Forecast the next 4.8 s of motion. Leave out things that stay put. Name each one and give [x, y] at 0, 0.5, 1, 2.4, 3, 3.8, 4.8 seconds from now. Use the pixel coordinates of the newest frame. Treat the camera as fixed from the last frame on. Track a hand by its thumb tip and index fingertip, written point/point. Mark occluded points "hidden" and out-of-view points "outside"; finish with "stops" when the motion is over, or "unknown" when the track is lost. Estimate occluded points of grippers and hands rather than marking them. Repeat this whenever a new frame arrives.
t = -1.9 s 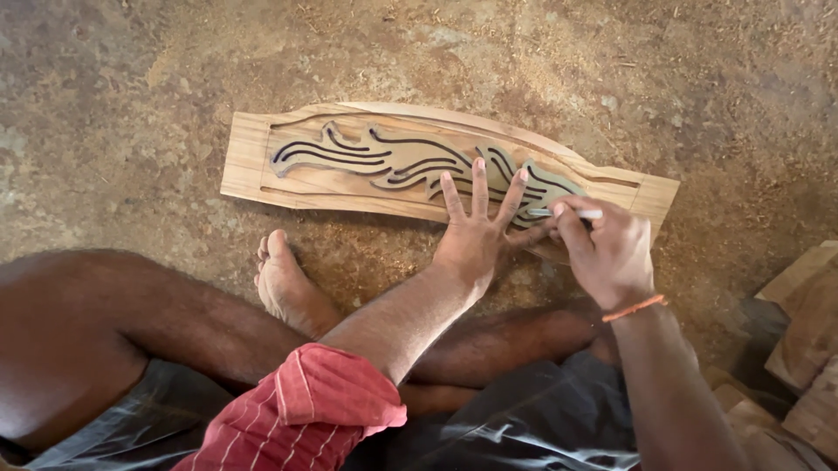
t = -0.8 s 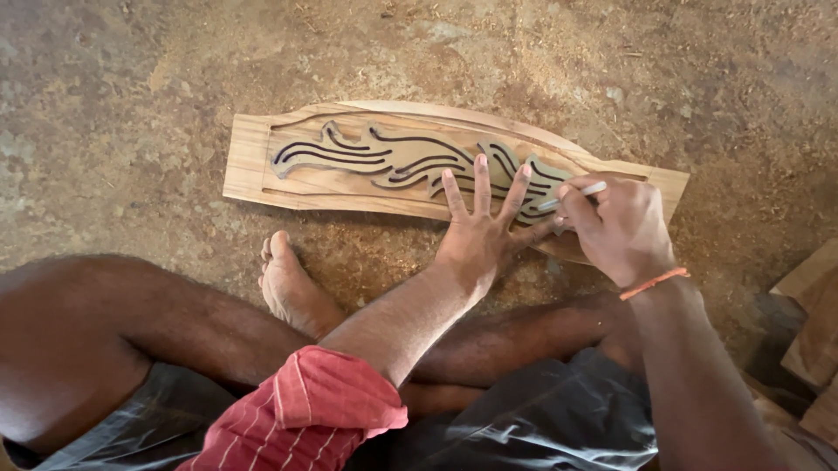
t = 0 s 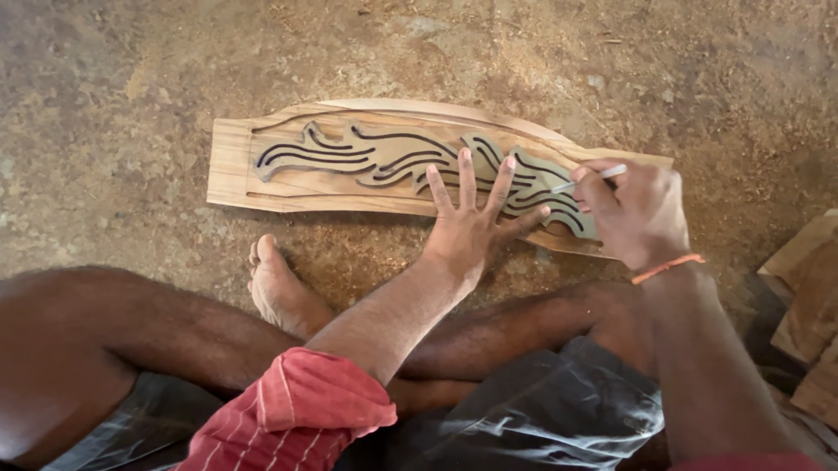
white pen: [588, 179] [601, 185] [611, 189] [593, 196] [600, 204] [605, 196] [555, 191]
right hand: [585, 171]/[577, 176] [599, 178]/[589, 180] [610, 184]/[599, 187] [580, 193]/[589, 188] [588, 199]/[592, 193] [593, 190]/[593, 194] [548, 194]/[549, 191]

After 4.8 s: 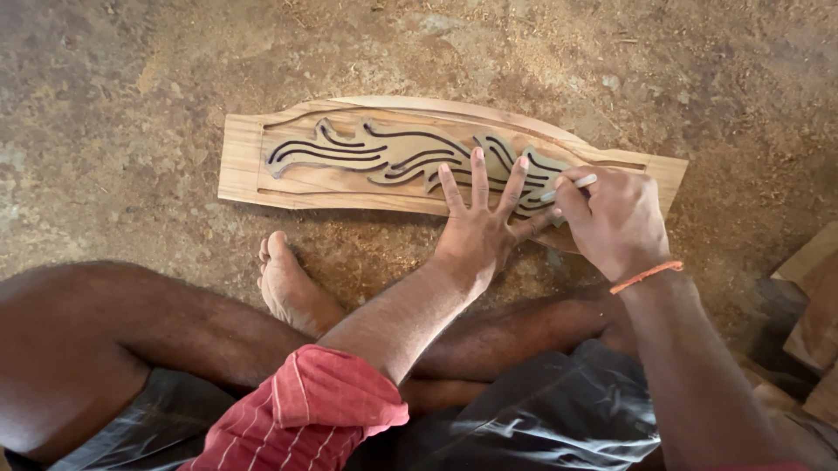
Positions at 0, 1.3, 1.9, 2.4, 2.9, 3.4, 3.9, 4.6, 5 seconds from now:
white pen: [570, 187] [598, 193] [621, 207] [638, 212] [630, 211] [606, 208] [600, 204] [573, 206] [565, 208]
left hand: [489, 266]/[558, 209] [475, 260]/[560, 210] [467, 252]/[560, 210] [477, 249]/[562, 212] [470, 244]/[562, 208] [472, 248]/[562, 210] [476, 253]/[561, 209] [486, 250]/[552, 212] unknown
right hand: [563, 190]/[563, 186] [594, 186]/[589, 178] [613, 198]/[617, 194] [640, 201]/[630, 199] [628, 201]/[621, 197] [602, 200]/[600, 194] [596, 196]/[594, 191] [565, 202]/[566, 194] [561, 203]/[559, 195]

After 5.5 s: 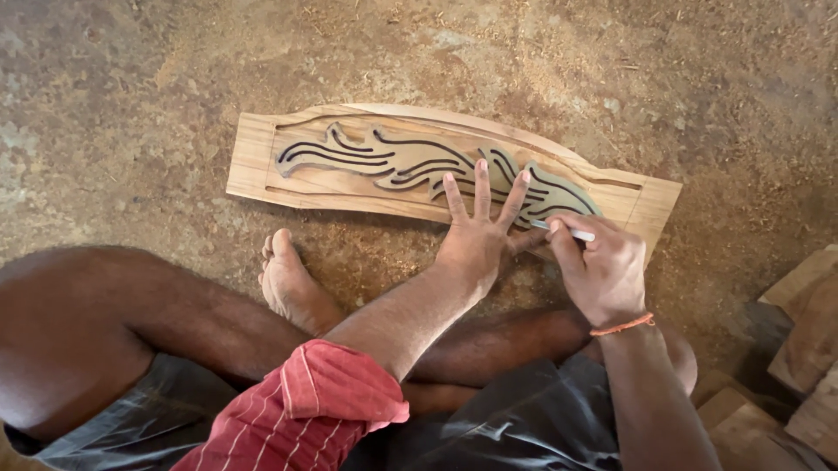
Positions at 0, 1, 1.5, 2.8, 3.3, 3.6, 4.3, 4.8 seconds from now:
white pen: [562, 229] [558, 232] [554, 236] [557, 231] [572, 226] [571, 223] [595, 214] [606, 219]
right hand: [557, 226]/[554, 216] [552, 227]/[550, 217] [547, 230]/[545, 222] [553, 224]/[547, 215] [568, 217]/[563, 213] [568, 214]/[561, 211] [595, 204]/[586, 204] [607, 210]/[595, 212]

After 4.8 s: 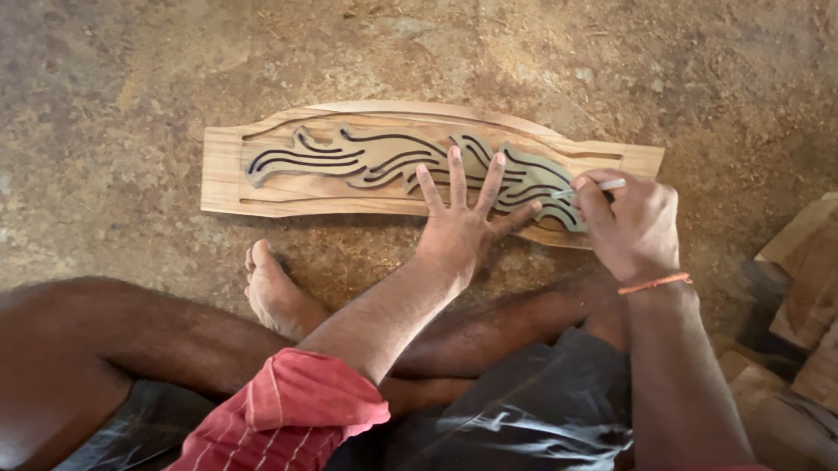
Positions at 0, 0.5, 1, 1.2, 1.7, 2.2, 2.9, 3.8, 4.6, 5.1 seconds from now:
white pen: [588, 190] [609, 193] [597, 196] [594, 196] [585, 201] [584, 206] [576, 205] [604, 211] [577, 213] [586, 208]
left hand: [463, 247]/[542, 205] [455, 249]/[539, 207] [447, 240]/[537, 206] [447, 245]/[536, 207] [454, 245]/[538, 207] [452, 239]/[539, 205] [459, 245]/[539, 208] [472, 256]/[537, 210] [458, 245]/[536, 207] [458, 244]/[538, 205]
right hand: [587, 180]/[576, 184] [594, 186]/[586, 191] [590, 186]/[587, 190] [588, 188]/[585, 190] [576, 192]/[581, 196] [572, 198]/[579, 196] [568, 198]/[573, 195] [607, 200]/[595, 197] [575, 204]/[568, 198] [579, 199]/[574, 195]

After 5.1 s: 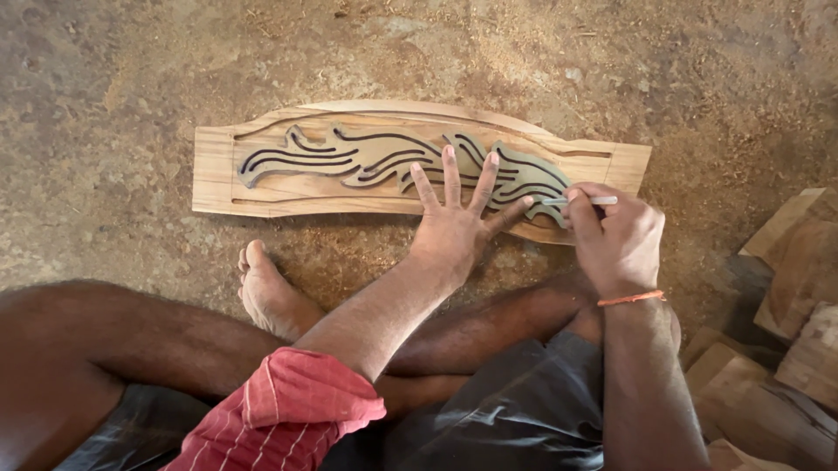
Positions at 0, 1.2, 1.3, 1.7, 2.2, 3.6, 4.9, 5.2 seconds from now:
white pen: [580, 200] [585, 209] [593, 213] [591, 217] [586, 219] [592, 217] [563, 205] [558, 208]
right hand: [574, 191]/[568, 187] [579, 201]/[578, 197] [582, 204]/[582, 200] [582, 208]/[586, 205] [575, 212]/[582, 209] [583, 209]/[585, 208] [558, 195]/[560, 196] [552, 197]/[554, 194]

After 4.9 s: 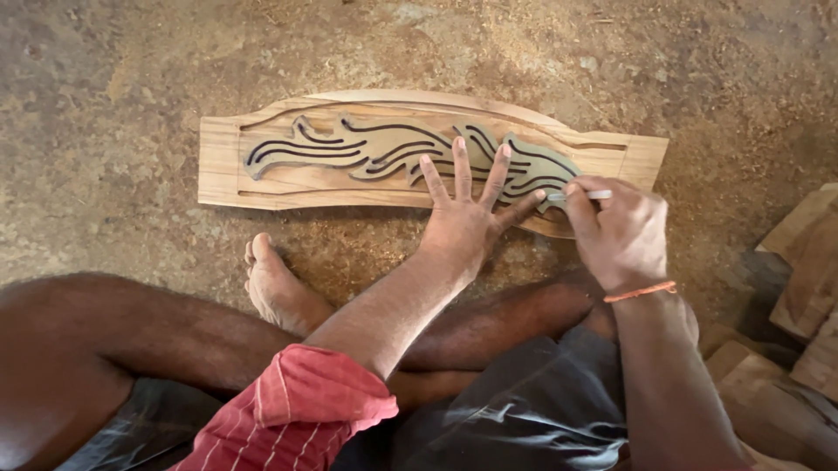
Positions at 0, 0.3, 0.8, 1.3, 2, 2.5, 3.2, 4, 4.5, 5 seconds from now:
white pen: [580, 195] [574, 198] [576, 197] [578, 196] [625, 187] [626, 176] [624, 167] [613, 166] hidden hidden
left hand: [470, 244]/[544, 194] [470, 242]/[543, 194] [465, 239]/[544, 195] [470, 244]/[543, 194] [466, 227]/[546, 194] [461, 220]/[551, 192] [457, 215]/[552, 186] [468, 223]/[530, 177] [491, 188]/[519, 138] [497, 196]/[539, 137]
right hand: [575, 184]/[577, 185] [569, 186]/[571, 183] [568, 189]/[571, 184] [572, 187]/[573, 184] [635, 175]/[614, 176] [633, 164]/[616, 162] [628, 156]/[612, 156] [597, 158]/[589, 172] [419, 123]/[429, 135] [593, 108]/[591, 118]

